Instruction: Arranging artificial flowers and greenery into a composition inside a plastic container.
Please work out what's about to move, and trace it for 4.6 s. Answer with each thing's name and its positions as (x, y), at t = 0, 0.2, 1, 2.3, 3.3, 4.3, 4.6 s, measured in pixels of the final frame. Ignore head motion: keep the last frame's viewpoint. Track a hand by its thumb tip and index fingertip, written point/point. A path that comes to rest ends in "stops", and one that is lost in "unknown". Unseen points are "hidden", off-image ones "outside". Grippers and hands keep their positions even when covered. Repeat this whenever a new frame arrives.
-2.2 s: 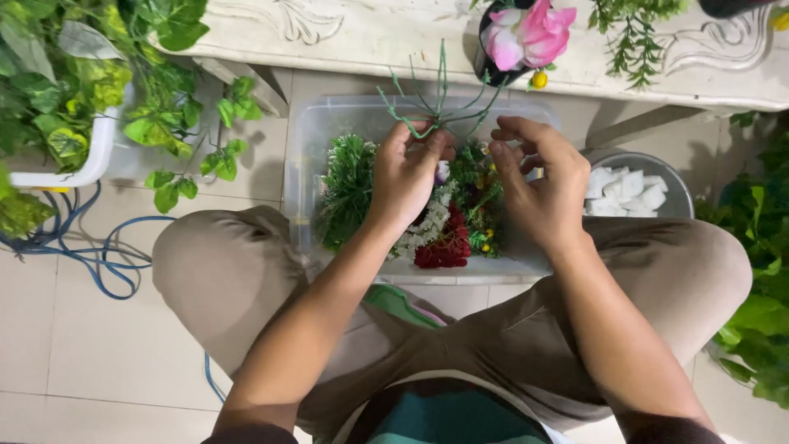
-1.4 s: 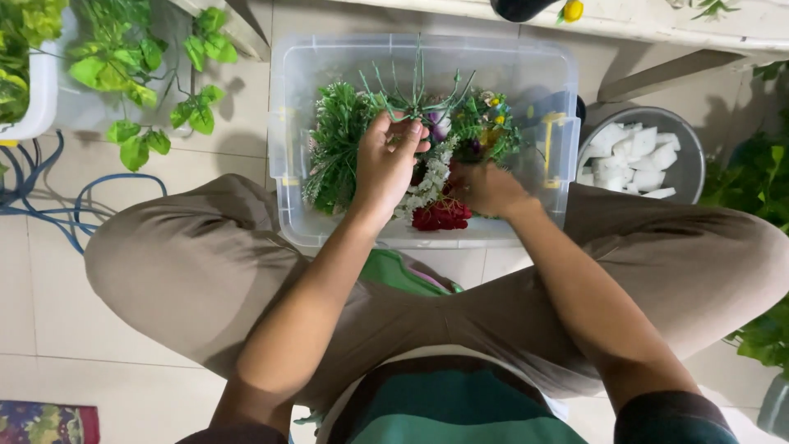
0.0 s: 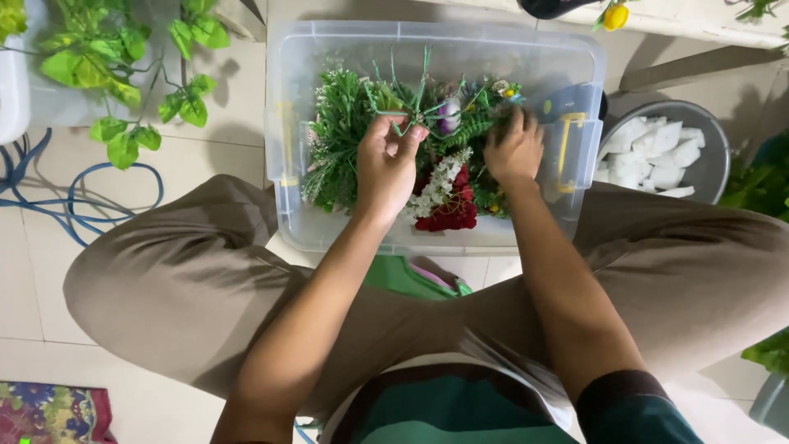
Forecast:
green branched plastic stem: (413, 115) (421, 113) (423, 113) (398, 101) (418, 105) (387, 106) (396, 104)
yellow bud sprig with green leaves: hidden hidden hidden (497, 105) (489, 103) (527, 105) (500, 109)
left hand: (419, 127)/(417, 121) (423, 127)/(424, 122) (427, 125)/(427, 122) (401, 112)/(406, 106) (445, 122)/(441, 148) (414, 116)/(419, 131) (427, 124)/(427, 122)
right hand: (493, 134)/(514, 112) (494, 132)/(511, 125) (479, 127)/(502, 82) (497, 78)/(501, 75) (482, 113)/(477, 93) (523, 92)/(509, 94) (494, 114)/(489, 104)

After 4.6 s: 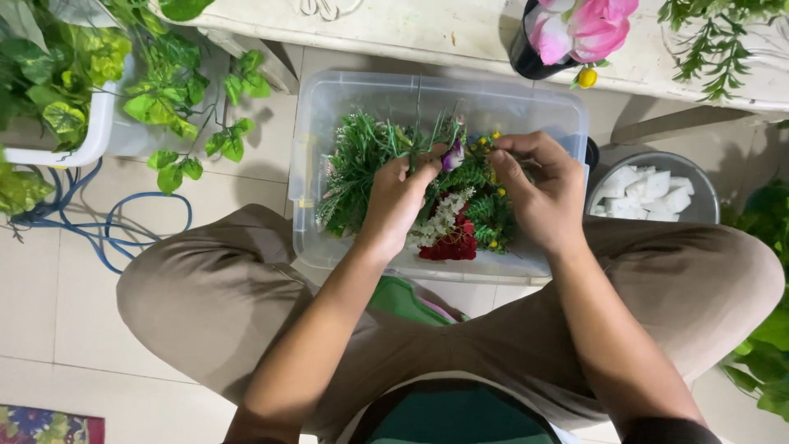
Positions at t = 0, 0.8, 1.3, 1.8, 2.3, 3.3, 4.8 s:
green branched plastic stem: (414, 148) (428, 141) (434, 144) (431, 144) (432, 144) (422, 144) (431, 151)
yellow bud sprig with green leaves: (505, 154) (510, 156) (513, 162) (511, 158) (521, 159) (521, 163) (543, 166)
left hand: (442, 165)/(440, 164) (486, 160)/(442, 183) (494, 167)/(454, 179) (486, 177)/(461, 162) (483, 178)/(460, 161) (460, 158)/(453, 167) (467, 173)/(449, 177)
right hand: (500, 158)/(496, 150) (519, 157)/(501, 165) (521, 166)/(504, 180) (518, 164)/(500, 161) (515, 159)/(503, 154) (513, 170)/(514, 157) (537, 154)/(522, 156)

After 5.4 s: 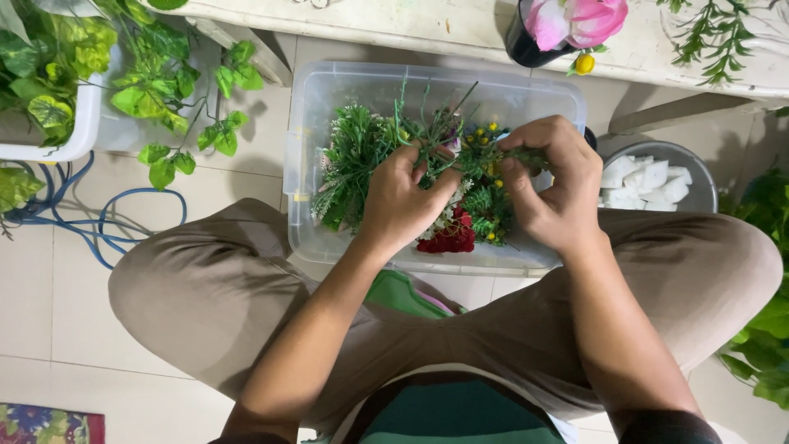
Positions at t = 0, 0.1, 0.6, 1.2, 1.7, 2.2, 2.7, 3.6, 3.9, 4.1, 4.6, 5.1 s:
yellow bud sprig with green leaves: (523, 157) (522, 157) (517, 161) (498, 182) (516, 174) (522, 158) (534, 157) (531, 157) (521, 162) (519, 150) (524, 154) (528, 158)
left hand: (457, 168)/(446, 171) (453, 167)/(444, 163) (456, 168)/(446, 160) (467, 178)/(456, 174) (468, 178)/(459, 171) (474, 160)/(453, 177) (465, 167)/(460, 169) (473, 156)/(452, 177) (469, 148)/(449, 174) (471, 152)/(438, 185) (471, 150)/(430, 186) (476, 156)/(449, 171)
right hand: (511, 154)/(504, 146) (509, 157)/(504, 148) (505, 162)/(491, 155) (479, 186)/(477, 177) (486, 180)/(486, 162) (504, 175)/(511, 144) (515, 170)/(518, 143) (516, 162)/(514, 154) (524, 163)/(525, 167) (527, 154)/(545, 159) (525, 156)/(541, 152) (521, 161)/(512, 160)

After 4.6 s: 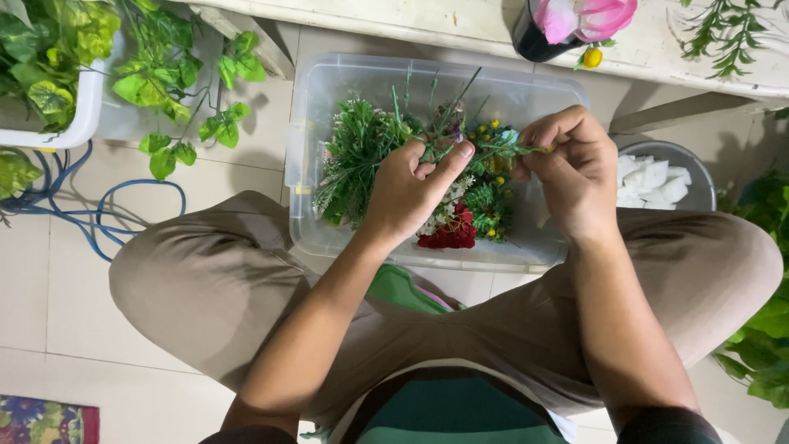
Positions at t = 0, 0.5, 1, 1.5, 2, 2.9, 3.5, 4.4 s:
yellow bud sprig with green leaves: (530, 149) (535, 153) (526, 162) (525, 157) (536, 159) (543, 145) (540, 152) (547, 158)
left hand: (479, 144)/(437, 179) (484, 149)/(455, 165) (480, 148)/(450, 172) (482, 143)/(451, 171) (486, 140)/(443, 173) (488, 149)/(437, 184) (485, 145)/(445, 177) (473, 150)/(458, 174)
right hand: (532, 152)/(548, 148) (527, 157)/(518, 155) (529, 158)/(499, 160) (534, 154)/(508, 152) (516, 154)/(509, 150) (529, 144)/(524, 136) (525, 152)/(524, 148) (531, 156)/(535, 155)

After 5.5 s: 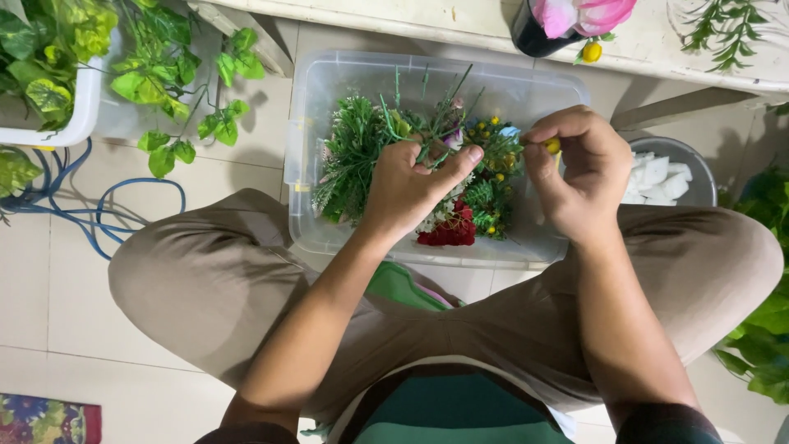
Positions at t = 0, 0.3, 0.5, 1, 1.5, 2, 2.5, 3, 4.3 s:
yellow bud sprig with green leaves: (549, 146) (548, 133) (539, 132) (539, 142) (542, 143) (536, 142) (525, 138) (526, 143) (525, 163)
left hand: (485, 149)/(451, 180) (490, 168)/(458, 184) (489, 177)/(453, 181) (475, 158)/(444, 168) (487, 158)/(458, 176) (486, 159)/(458, 177) (489, 171)/(459, 179) (486, 162)/(455, 182) (470, 154)/(463, 166)
right hand: (530, 143)/(534, 139) (531, 135)/(547, 123) (528, 140)/(551, 122) (525, 152)/(553, 134) (532, 152)/(547, 130) (537, 147)/(547, 138) (531, 142)/(521, 138) (526, 149)/(520, 145) (492, 163)/(494, 153)

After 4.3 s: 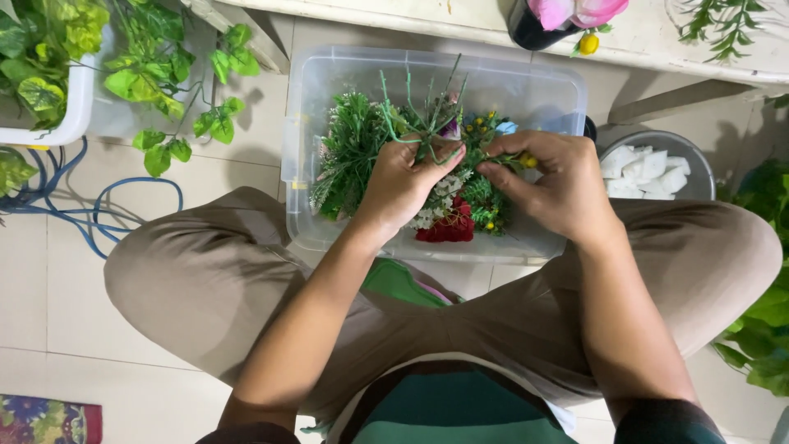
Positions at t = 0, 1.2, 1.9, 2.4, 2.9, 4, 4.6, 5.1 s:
green branched plastic stem: (428, 131) (424, 125) (387, 93) (422, 108) (424, 113) (407, 110) (413, 123) (423, 124)
yellow bud sprig with green leaves: (523, 160) (521, 107) outside (449, 23) (430, 41) (408, 25) (413, 36) (437, 38)
yellow bud sprig with green leaves: hidden hidden hidden hidden hidden (461, 143) (479, 127) (507, 122)
left hand: (467, 152)/(460, 164) (474, 167)/(458, 156) (387, 104)/(415, 136) (423, 121)/(449, 115) (427, 131)/(448, 124) (409, 129)/(424, 138) (463, 152)/(435, 156) (460, 160)/(443, 153)
right hand: (489, 161)/(491, 150) (523, 163)/(546, 85) (487, 188)/(483, 166) (516, 142)/(509, 129) (437, 179)/(429, 178) (465, 154)/(454, 133) (496, 129)/(490, 118) (527, 118)/(511, 106)

